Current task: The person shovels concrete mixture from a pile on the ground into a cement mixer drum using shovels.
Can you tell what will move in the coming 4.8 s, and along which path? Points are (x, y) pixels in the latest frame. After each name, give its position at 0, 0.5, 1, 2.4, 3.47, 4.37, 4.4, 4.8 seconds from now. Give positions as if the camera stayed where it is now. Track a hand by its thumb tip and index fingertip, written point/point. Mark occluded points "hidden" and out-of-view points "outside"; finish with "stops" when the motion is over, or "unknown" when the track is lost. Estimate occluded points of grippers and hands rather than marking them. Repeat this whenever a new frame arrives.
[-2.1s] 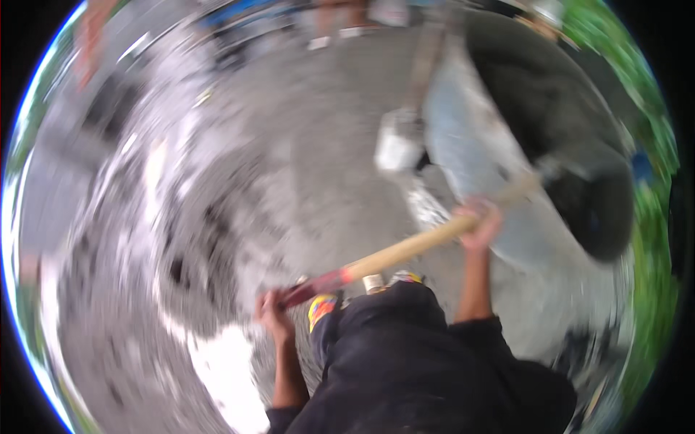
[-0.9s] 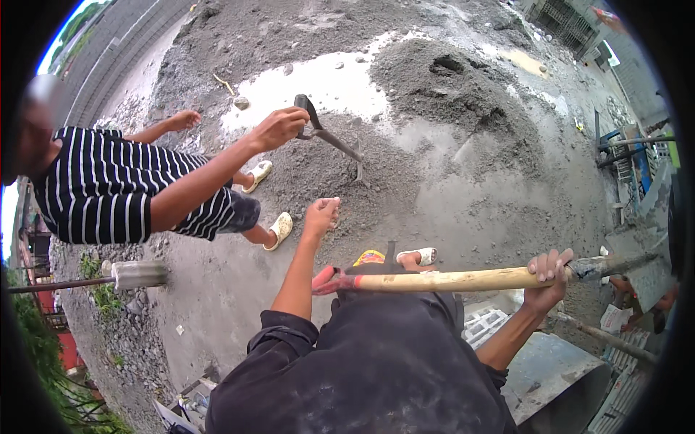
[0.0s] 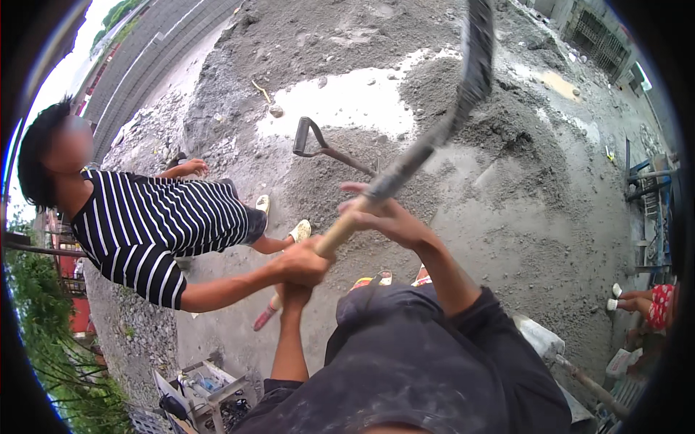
wooden-handled shovel with red grip: (369, 201) (375, 21) stops
dark metal shovel with D-grip: (350, 162) (369, 174) (367, 166) (502, 234) (489, 221) (512, 193) (514, 194) (543, 232)
left hand: (324, 257)/(319, 249) (340, 165)/(324, 152) (333, 129)/(324, 128) (422, 200)/(398, 202) (399, 181)/(395, 201) (502, 174)/(502, 186) (504, 174)/(504, 186) (535, 172)/(529, 182)
right hand: (367, 211)/(359, 185) (462, 251)/(460, 251) (485, 330)/(482, 330) (496, 209)/(495, 217) (487, 194)/(486, 199) (523, 180)/(523, 182) (525, 181)/(525, 184) (560, 217)/(559, 218)

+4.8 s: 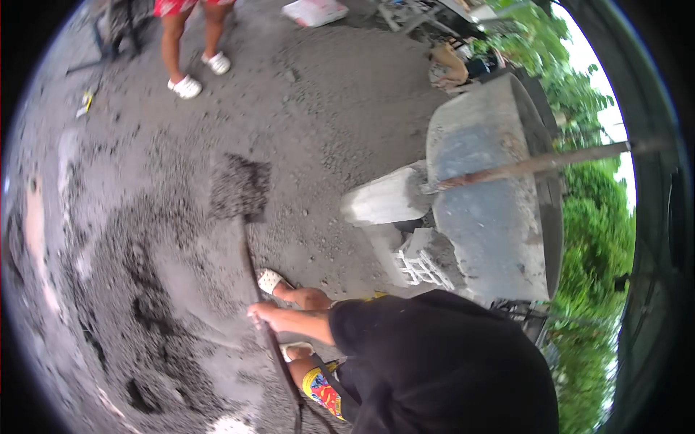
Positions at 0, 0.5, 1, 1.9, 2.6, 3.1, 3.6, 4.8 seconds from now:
dark metal shovel with D-grip: (255, 291) (502, 193) (440, 240) (251, 391) (250, 406) (360, 399) (537, 351) outside
left hand: (284, 431)/(300, 426) (424, 337)/(392, 312) (306, 359)/(310, 352) outside outside outside outside outside
right hand: (245, 310)/(249, 312) (520, 144)/(517, 154) (471, 135)/(473, 143) (248, 389)/(251, 388) (242, 399)/(245, 397) (350, 416)/(354, 417) (554, 301)/(550, 306) outside

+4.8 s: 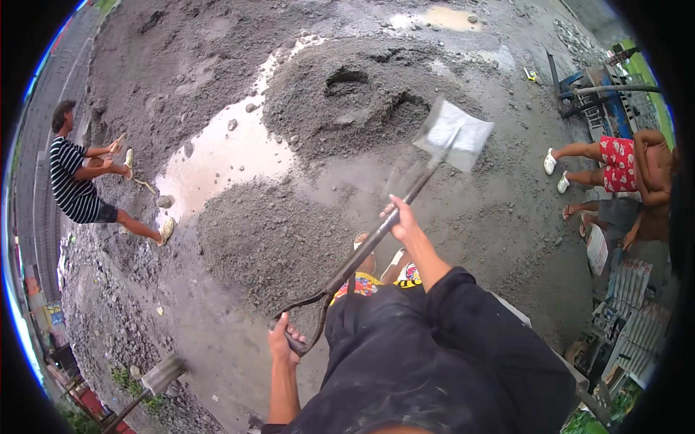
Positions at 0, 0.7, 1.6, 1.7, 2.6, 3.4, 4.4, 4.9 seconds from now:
dark metal shovel with D-grip: (393, 217) (397, 115) (366, 112) (403, 108) (369, 130) (356, 184) outside (469, 425)
left hand: (283, 311)/(285, 320) (399, 122)/(395, 128) (365, 114)/(363, 124) (372, 124)/(370, 136) (318, 179)/(323, 186) (260, 255)/(267, 264) (410, 389)/(403, 374) (406, 322)/(396, 323)
right hand: (391, 193)/(394, 201) (405, 127)/(399, 138) (377, 123)/(377, 134) (384, 136)/(381, 147) (367, 128)/(363, 139) (345, 176)/(344, 180) outside outside/(488, 431)

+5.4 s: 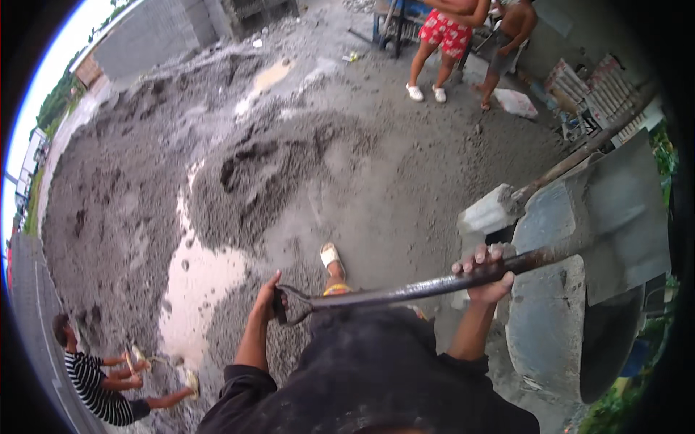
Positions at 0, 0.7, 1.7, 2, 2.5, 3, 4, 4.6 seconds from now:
dark metal shovel with D-grip: (478, 276) (319, 236) (310, 188) (315, 204) (367, 199) (527, 224) (350, 164) (312, 216)
left hand: (277, 270)/(278, 289) (254, 322)/(265, 331) (303, 235)/(315, 234) (279, 268)/(293, 274) (221, 250)/(233, 268) (403, 248)/(394, 226) (239, 245)/(248, 256) (251, 251)/(262, 257)
right hand: (509, 274)/(492, 252) (322, 237)/(325, 240) (307, 195)/(309, 194) (309, 210)/(310, 211) (348, 203)/(349, 206) (565, 223)/(560, 232) (356, 145)/(355, 154) (306, 220)/(307, 222)

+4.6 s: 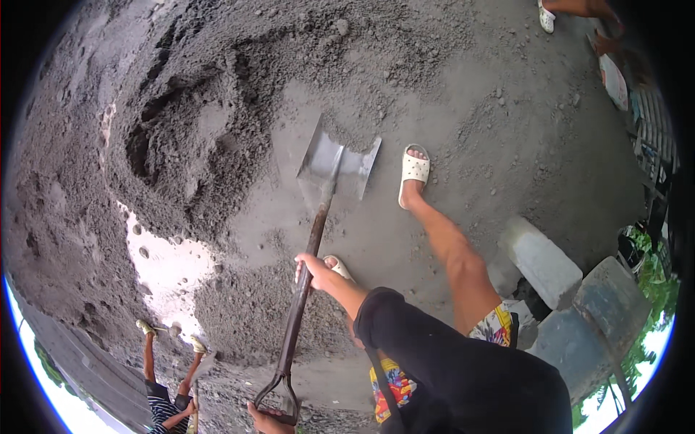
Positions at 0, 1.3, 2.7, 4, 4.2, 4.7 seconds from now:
dark metal shovel with D-grip: (308, 260) (606, 400) (293, 101) hidden hidden (466, 348)
left hand: (246, 402)/(265, 412) outside/(560, 425) (252, 247)/(280, 254) outside outside outside
right hand: (296, 253)/(300, 257) (634, 374)/(629, 371) (294, 83)/(298, 84) unknown

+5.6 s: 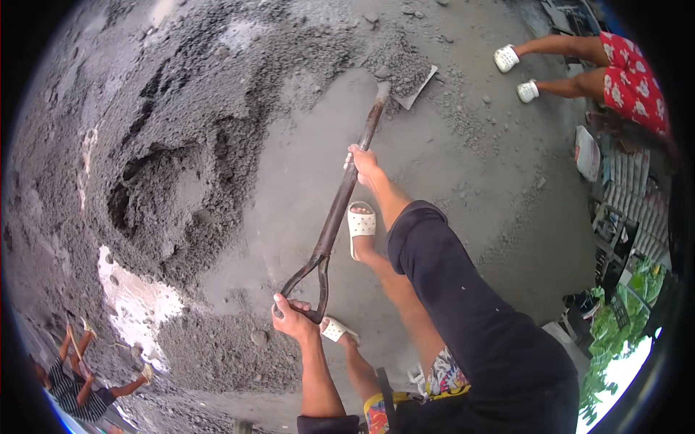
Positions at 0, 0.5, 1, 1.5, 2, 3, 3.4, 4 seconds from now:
dark metal shovel with D-grip: (355, 165) (417, 291) outside outside (264, 350) (322, 126) (345, 306) outside
left hand: (271, 291)/(287, 302) (276, 423)/(282, 421) outside outside outside (242, 306)/(262, 312) (216, 411)/(234, 414) unknown
right hand: (347, 144)/(348, 148) (401, 260)/(400, 263) (558, 424)/(554, 425) (552, 426)/(544, 429) (250, 324)/(253, 327) (305, 130)/(306, 135) (309, 310)/(313, 313) outside

